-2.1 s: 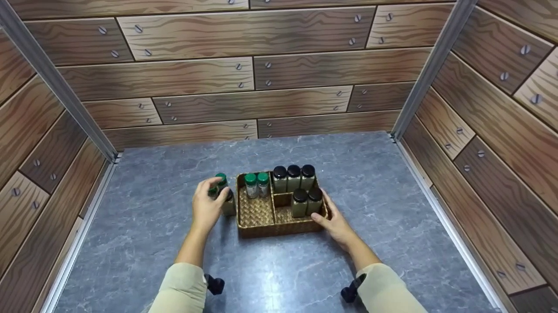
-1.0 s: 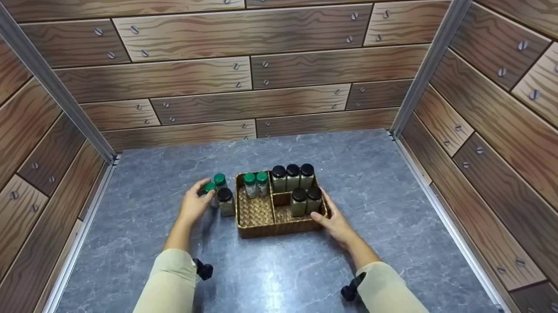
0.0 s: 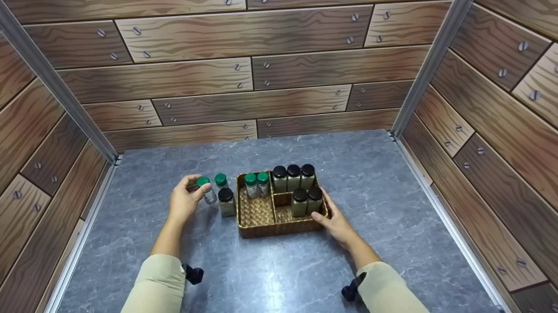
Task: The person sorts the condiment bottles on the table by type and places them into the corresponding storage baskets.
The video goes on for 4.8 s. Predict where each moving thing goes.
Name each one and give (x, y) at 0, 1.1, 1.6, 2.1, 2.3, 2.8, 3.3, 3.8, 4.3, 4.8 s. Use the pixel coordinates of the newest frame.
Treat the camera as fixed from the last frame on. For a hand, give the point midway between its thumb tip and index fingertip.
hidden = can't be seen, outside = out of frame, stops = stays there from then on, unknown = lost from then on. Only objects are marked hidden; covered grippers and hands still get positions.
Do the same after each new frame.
green-capped spice bottle: (207, 190) (234, 180) (254, 185) (262, 193) stops
left hand: (216, 184) (245, 176) (262, 183) (272, 191) (274, 193) (274, 191) (274, 190) (274, 189) (267, 188) (244, 184)

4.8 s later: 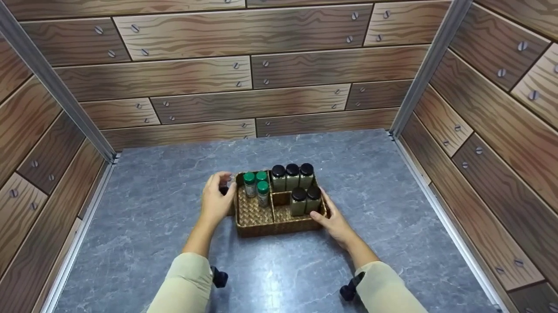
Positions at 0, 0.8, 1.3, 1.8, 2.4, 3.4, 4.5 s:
black-capped spice jar: (226, 193) (226, 201) (227, 200) (226, 201) (224, 204) (224, 196) (263, 194)
left hand: (243, 183) (237, 194) (237, 196) (238, 198) (235, 200) (232, 188) (273, 186)

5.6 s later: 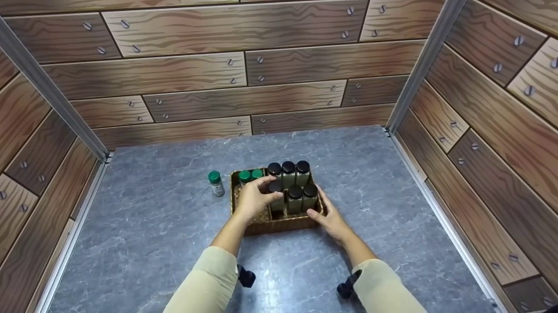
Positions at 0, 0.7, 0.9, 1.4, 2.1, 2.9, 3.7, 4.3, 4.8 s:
left hand: (288, 189) (289, 194) (290, 195) (290, 196) (290, 196) (281, 196) (231, 182) (219, 175) (226, 178)

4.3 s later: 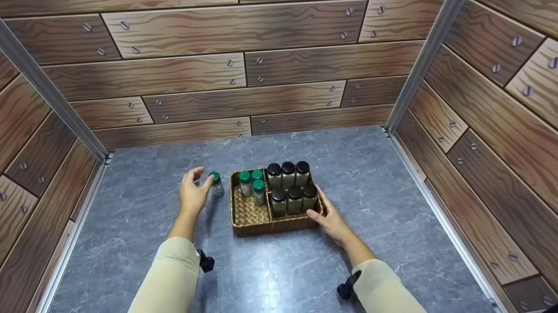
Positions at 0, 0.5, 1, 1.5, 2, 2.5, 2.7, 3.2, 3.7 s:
green-capped spice bottle: (217, 184) (217, 183) (216, 184) (215, 187) (216, 191) (223, 185) (231, 186) (244, 191) (246, 193)
left hand: (219, 176) (226, 178) (226, 179) (225, 183) (226, 185) (234, 179) (242, 180) (256, 186) (257, 188)

